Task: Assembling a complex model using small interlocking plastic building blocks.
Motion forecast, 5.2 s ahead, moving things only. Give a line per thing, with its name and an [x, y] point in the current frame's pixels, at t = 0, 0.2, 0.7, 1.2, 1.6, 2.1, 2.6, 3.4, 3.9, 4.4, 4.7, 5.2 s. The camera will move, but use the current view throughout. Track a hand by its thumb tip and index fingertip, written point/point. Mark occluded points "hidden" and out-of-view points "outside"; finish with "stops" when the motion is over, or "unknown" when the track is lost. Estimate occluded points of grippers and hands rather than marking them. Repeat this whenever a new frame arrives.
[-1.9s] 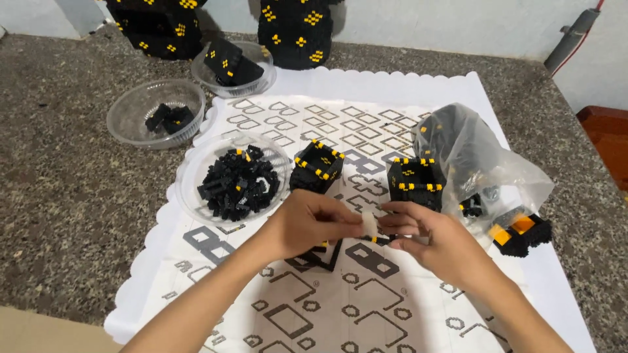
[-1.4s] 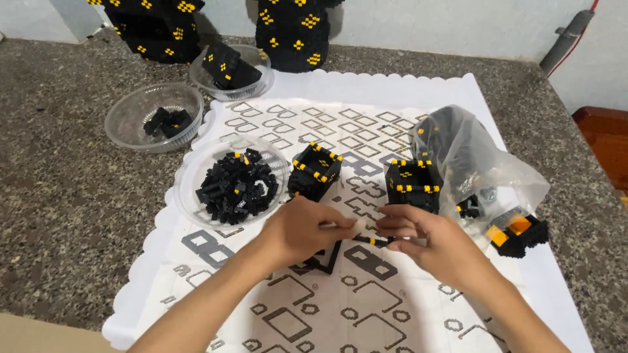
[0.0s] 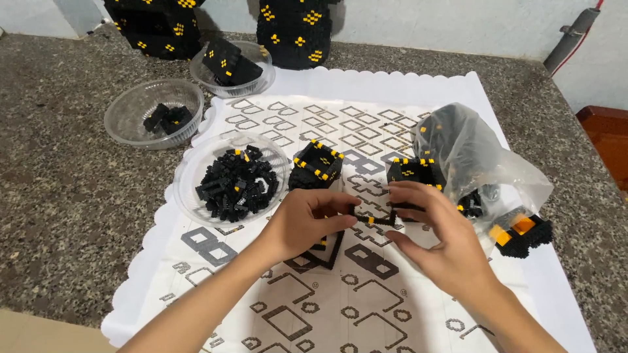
clear plastic bag of blocks: [473, 168] [473, 168] [473, 168] [473, 168] [473, 168] [470, 180] stops
small black block piece: hidden hidden hidden hidden hidden hidden hidden hidden hidden hidden [480, 208] [490, 201]
left hand: [356, 219]/[360, 206] [354, 218]/[359, 204] [354, 217]/[348, 200] [355, 215]/[342, 205] [357, 220]/[351, 198] [355, 217]/[352, 196] [355, 217]/[354, 196] stops
right hand: [388, 235]/[391, 192] [393, 232]/[397, 191] [393, 228]/[387, 214] [388, 230]/[381, 226] [388, 239]/[378, 243] [467, 181]/[464, 174] [481, 202]/[480, 206] [474, 202]/[469, 187] [473, 200]/[476, 197] [488, 183]/[477, 169] [485, 201]/[477, 184] [500, 200]/[490, 184]

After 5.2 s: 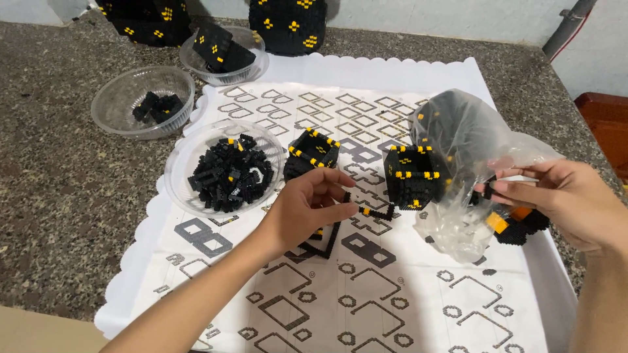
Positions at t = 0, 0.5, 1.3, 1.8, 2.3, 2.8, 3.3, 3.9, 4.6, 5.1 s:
black U-shaped block strip with yellow band: [367, 212] [369, 226] [359, 221] [351, 228] [354, 228] [354, 228] [356, 228] [361, 230] stops
small black block piece: [489, 188] [485, 190] [397, 225] [391, 218] [393, 210] [388, 209] [384, 217] [383, 214] [366, 213] [353, 194]
left hand: [354, 208]/[352, 188] [359, 221]/[361, 210] [348, 219]/[350, 204] [343, 224]/[339, 214] [344, 226]/[345, 208] [340, 216]/[342, 211] [342, 218]/[344, 216] [348, 223]/[347, 218] [364, 215]/[368, 197] [345, 192]/[354, 185]
right hand: [498, 187]/[489, 171] [498, 201]/[481, 175] [399, 233]/[385, 214] [396, 225]/[388, 211] [401, 215]/[388, 205] [397, 216]/[389, 205] [390, 221]/[383, 218] [391, 220]/[382, 212] [379, 218]/[377, 199] [362, 242]/[360, 213]

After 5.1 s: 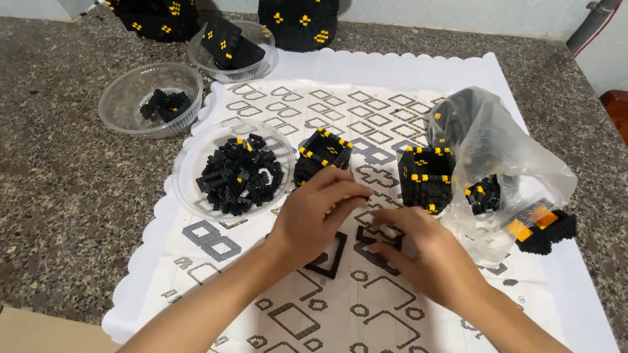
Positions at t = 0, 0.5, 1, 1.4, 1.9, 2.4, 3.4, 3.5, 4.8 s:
black U-shaped block strip with yellow band: [374, 240] [382, 234] [394, 199] [407, 204] [409, 201] [404, 204] stops
small black block piece: [367, 201] [376, 229] [379, 211] [385, 214] [388, 213] [384, 218] stops
left hand: [359, 199]/[368, 192] [367, 223]/[377, 226] [368, 209]/[377, 202] [373, 213]/[382, 209] [375, 213]/[380, 208] [374, 217]/[382, 214] [374, 223]/[380, 222] [375, 221]/[380, 215] [375, 218]/[382, 213]
right hand: [375, 250]/[374, 219] [401, 236]/[389, 236] [405, 223]/[399, 191] [394, 223]/[414, 236] [395, 223]/[410, 238] [393, 223]/[388, 210] [386, 230]/[382, 211] [389, 227]/[384, 208] [390, 225]/[385, 205]

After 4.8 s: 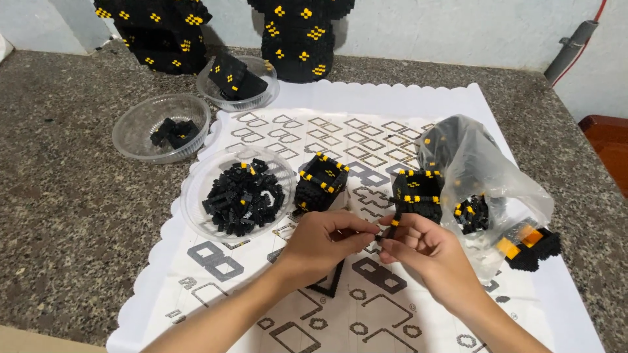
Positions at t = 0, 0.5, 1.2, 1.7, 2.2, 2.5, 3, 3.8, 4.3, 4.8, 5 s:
black U-shaped block strip with yellow band: [394, 224] [393, 224] [393, 224] [391, 225] [391, 227] [390, 227] [390, 228] [386, 228] [382, 226] [383, 247] [383, 246]
left hand: [370, 236]/[378, 231] [370, 235]/[377, 237] [371, 236]/[376, 235] [372, 240]/[374, 238] [372, 242]/[374, 240] [373, 243]/[373, 242] [373, 244]/[373, 240] [366, 240]/[367, 233] [361, 236]/[368, 230] [358, 249]/[373, 238] [362, 243]/[369, 227]

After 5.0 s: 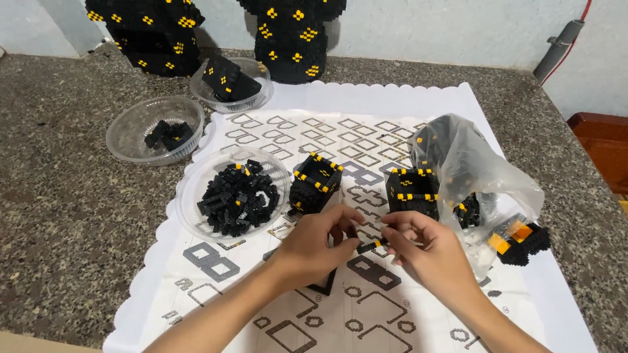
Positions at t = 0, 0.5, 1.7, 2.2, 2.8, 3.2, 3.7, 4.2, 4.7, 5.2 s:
black U-shaped block strip with yellow band: [377, 243] [373, 244] [370, 240] [362, 235] [363, 235] [363, 242] [358, 247] [357, 248] [356, 249] [361, 231]
small black block piece: hidden hidden hidden [395, 230] [393, 233] [387, 230] [381, 250] [373, 258] [371, 258] hidden
left hand: [356, 241]/[363, 224] [352, 233]/[355, 214] [355, 226]/[353, 208] [344, 219]/[345, 206] [345, 220]/[346, 208] [352, 224]/[352, 212] [352, 224]/[360, 214] [355, 224]/[367, 215] [356, 225]/[362, 215] [376, 252]/[375, 234]
right hand: [384, 230]/[379, 226] [383, 234]/[376, 233] [381, 234]/[377, 232] [417, 212]/[404, 212] [403, 239]/[389, 231] [395, 235]/[387, 230] [386, 260]/[372, 242] [378, 262]/[368, 253] [377, 260]/[369, 253] [382, 249]/[375, 240]

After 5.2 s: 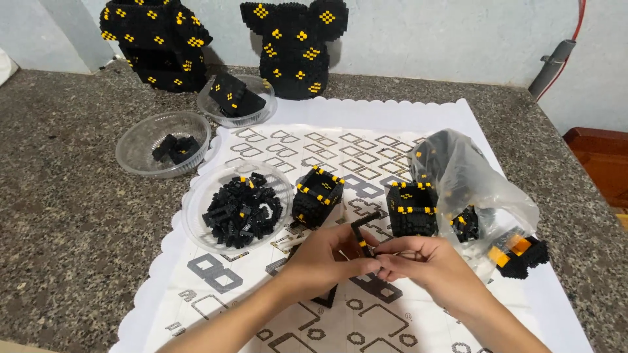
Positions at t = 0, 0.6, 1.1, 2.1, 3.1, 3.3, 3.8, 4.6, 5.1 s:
black U-shaped block strip with yellow band: [362, 243] [362, 241] [347, 227] [349, 231] [345, 233] [345, 233] [302, 193] [307, 193] [351, 227]
small black block piece: hidden hidden [384, 252] [382, 246] [385, 245] [386, 245] [386, 244] [389, 236] [381, 239]
left hand: [377, 263]/[376, 246] [376, 261]/[378, 245] [362, 242]/[365, 239] [364, 244]/[361, 239] [363, 251]/[359, 238] [361, 251]/[358, 238] [323, 203]/[316, 176] [327, 205]/[328, 183] [365, 243]/[366, 223]
right hand: [383, 261]/[376, 252] [384, 262]/[376, 251] [388, 253]/[382, 242] [392, 246]/[381, 237] [393, 244]/[381, 235] [392, 242]/[381, 234] [394, 240]/[382, 235] [398, 236]/[385, 225] [391, 240]/[382, 233]

